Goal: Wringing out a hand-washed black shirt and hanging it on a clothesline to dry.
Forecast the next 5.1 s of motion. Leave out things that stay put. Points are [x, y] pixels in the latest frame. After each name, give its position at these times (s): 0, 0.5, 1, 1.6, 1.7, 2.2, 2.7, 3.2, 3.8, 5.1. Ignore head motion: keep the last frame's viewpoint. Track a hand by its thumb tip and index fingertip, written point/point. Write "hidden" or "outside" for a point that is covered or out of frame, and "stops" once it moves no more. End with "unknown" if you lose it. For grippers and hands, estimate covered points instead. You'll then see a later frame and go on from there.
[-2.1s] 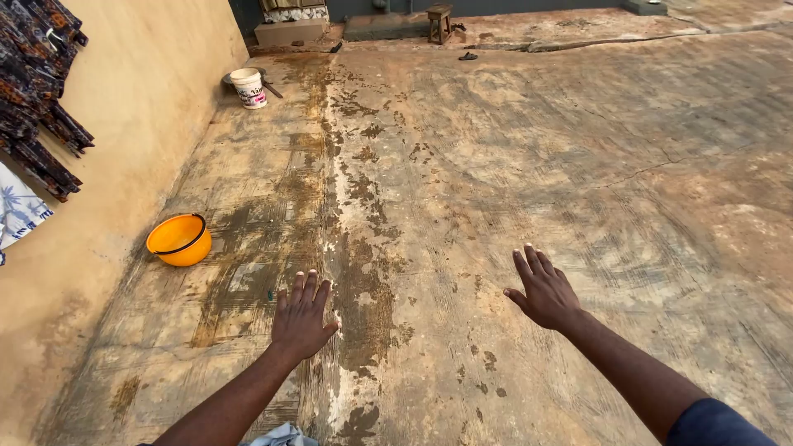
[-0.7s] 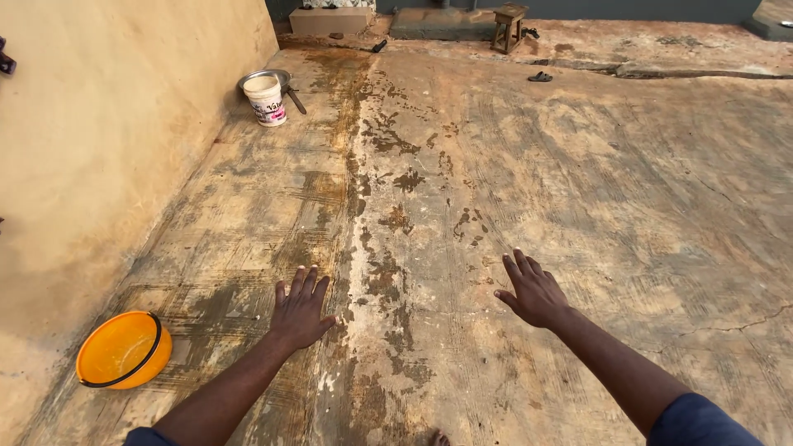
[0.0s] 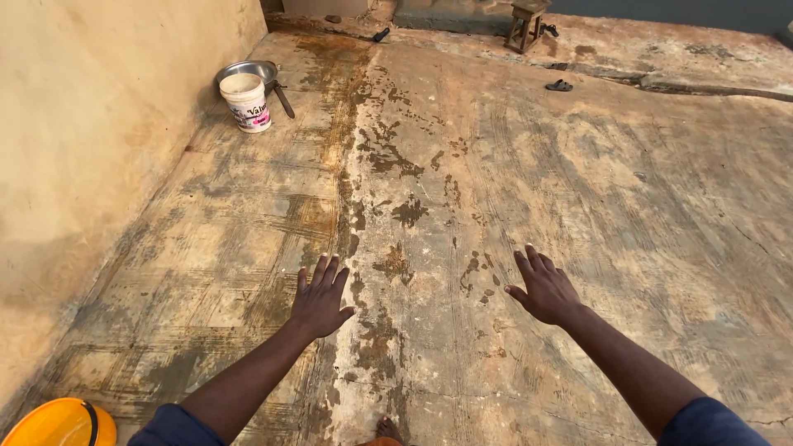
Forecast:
left hand: [352, 311]/[343, 268] [346, 185]/[338, 152] [349, 124]/[339, 99] [314, 54]/[306, 34] [311, 46]/[303, 26] [308, 27]/[300, 12] [302, 0]/outside outside outside outside
right hand: [506, 287]/[520, 252] [466, 188]/[478, 163] [449, 104]/[456, 85] [405, 60]/[414, 47] [400, 56]/[408, 44] [382, 21]/[387, 11] outside outside outside outside

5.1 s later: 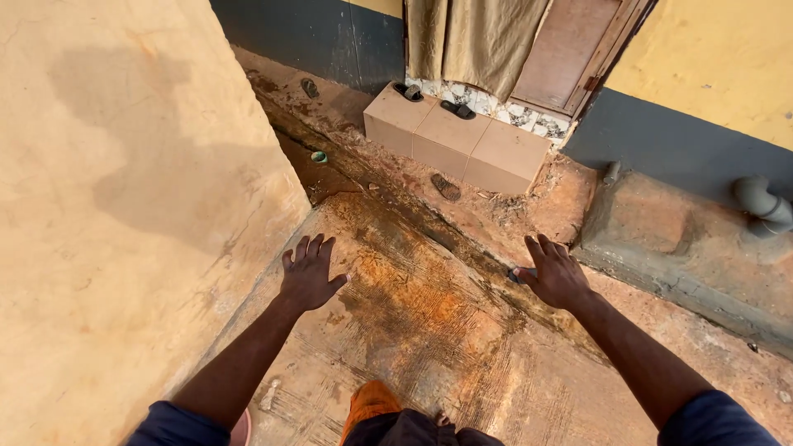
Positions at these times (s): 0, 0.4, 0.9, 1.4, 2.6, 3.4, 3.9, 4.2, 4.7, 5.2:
left hand: [347, 278]/[329, 238] [331, 196]/[317, 165] [314, 108]/[299, 83] [317, 72]/[297, 57] [261, 41]/[242, 46] [187, 18]/[169, 22] outside/[129, 6] outside outside outside
right hand: [516, 270]/[530, 236] [471, 189]/[483, 165] [435, 125]/[445, 106] [404, 59]/[409, 42] outside outside outside outside outside outside

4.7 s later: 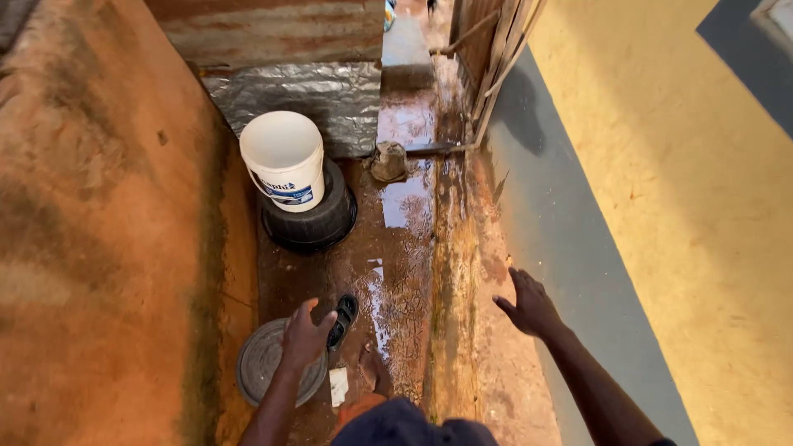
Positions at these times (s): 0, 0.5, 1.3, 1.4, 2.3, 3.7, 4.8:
left hand: [334, 318]/[314, 303] [352, 190]/[338, 181] [406, 70]/[394, 68] [413, 42]/[402, 39] outside outside outside
right hand: [496, 298]/[514, 267] [464, 223]/[480, 204] [495, 86]/[509, 73] [494, 66]/[509, 54] [471, 3]/outside outside outside

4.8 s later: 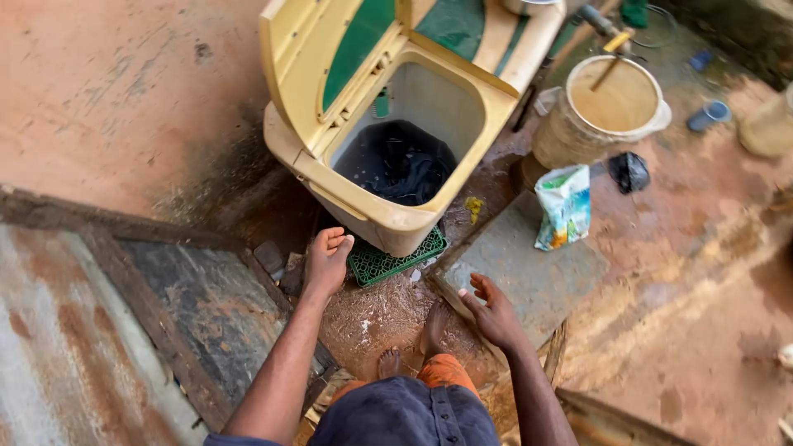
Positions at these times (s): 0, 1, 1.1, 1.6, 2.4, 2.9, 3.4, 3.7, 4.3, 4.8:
black shirt: [409, 167] [409, 167] [409, 167] [411, 184] [403, 224] [410, 185] [425, 133] [410, 97] [453, 18] [414, 120]
left hand: [349, 238]/[342, 231] [406, 142]/[397, 150] [414, 134]/[404, 143] [404, 181]/[393, 179] [388, 226]/[383, 230] [432, 201]/[425, 211] [422, 131]/[419, 126] [401, 77]/[408, 102] [394, 100]/[395, 95] [420, 125]/[410, 119]
right hand: [463, 292]/[474, 275] [451, 136]/[452, 125] [451, 136]/[451, 124] [454, 134]/[454, 125] [455, 139]/[457, 129] [451, 143]/[453, 120] [420, 153]/[445, 100] [417, 110]/[423, 110] outside [406, 164]/[432, 94]

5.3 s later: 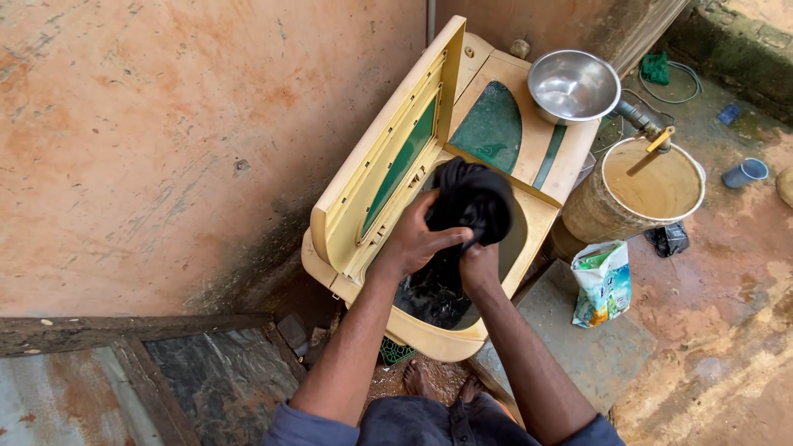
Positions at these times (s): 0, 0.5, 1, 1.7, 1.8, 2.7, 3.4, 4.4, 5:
black shirt: [468, 208] [460, 216] [456, 276] [438, 298] [437, 307] [421, 312] [370, 419] outside outside
left hand: [469, 232]/[450, 194] [401, 240]/[452, 239] [439, 232]/[424, 239] [417, 248]/[434, 256] [425, 250]/[436, 255] [384, 253]/[393, 253] [297, 378]/[315, 361] outside outside
right hand: [462, 235]/[459, 217] [463, 208]/[453, 203] [454, 259]/[431, 271] [447, 313]/[428, 318] [449, 317]/[426, 325] [448, 357]/[433, 333] outside/[386, 439] outside outside

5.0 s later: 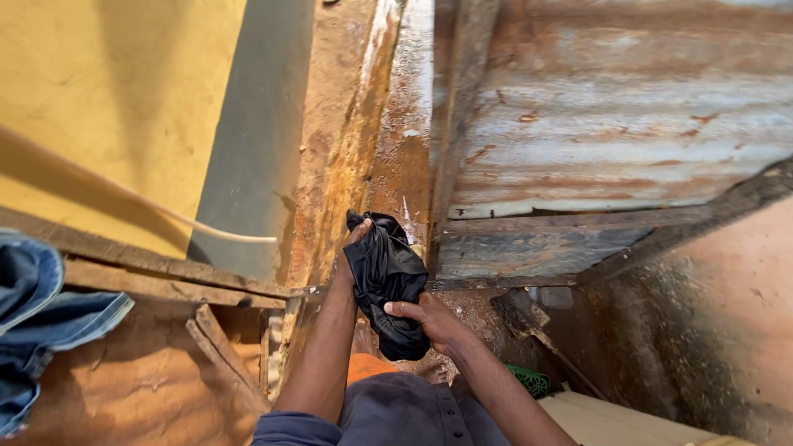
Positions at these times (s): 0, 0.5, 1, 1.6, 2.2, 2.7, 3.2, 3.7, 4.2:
black shirt: [387, 282] [314, 268] [297, 226] [345, 158] [367, 137] [348, 109] [298, 79] [320, 39] outside
left hand: [363, 224]/[375, 221] [289, 222]/[300, 218] [275, 179]/[288, 183] [322, 107]/[334, 115] [360, 97]/[365, 108] [345, 77]/[350, 87] [285, 52]/[295, 60] [300, 18]/[305, 26] outside
right hand: [390, 310]/[387, 298] [309, 289]/[309, 284] [290, 243]/[291, 240] [344, 176]/[344, 173] [358, 145]/[366, 143] [336, 108]/[344, 117] [292, 75]/[294, 80] [318, 28]/[316, 35] outside

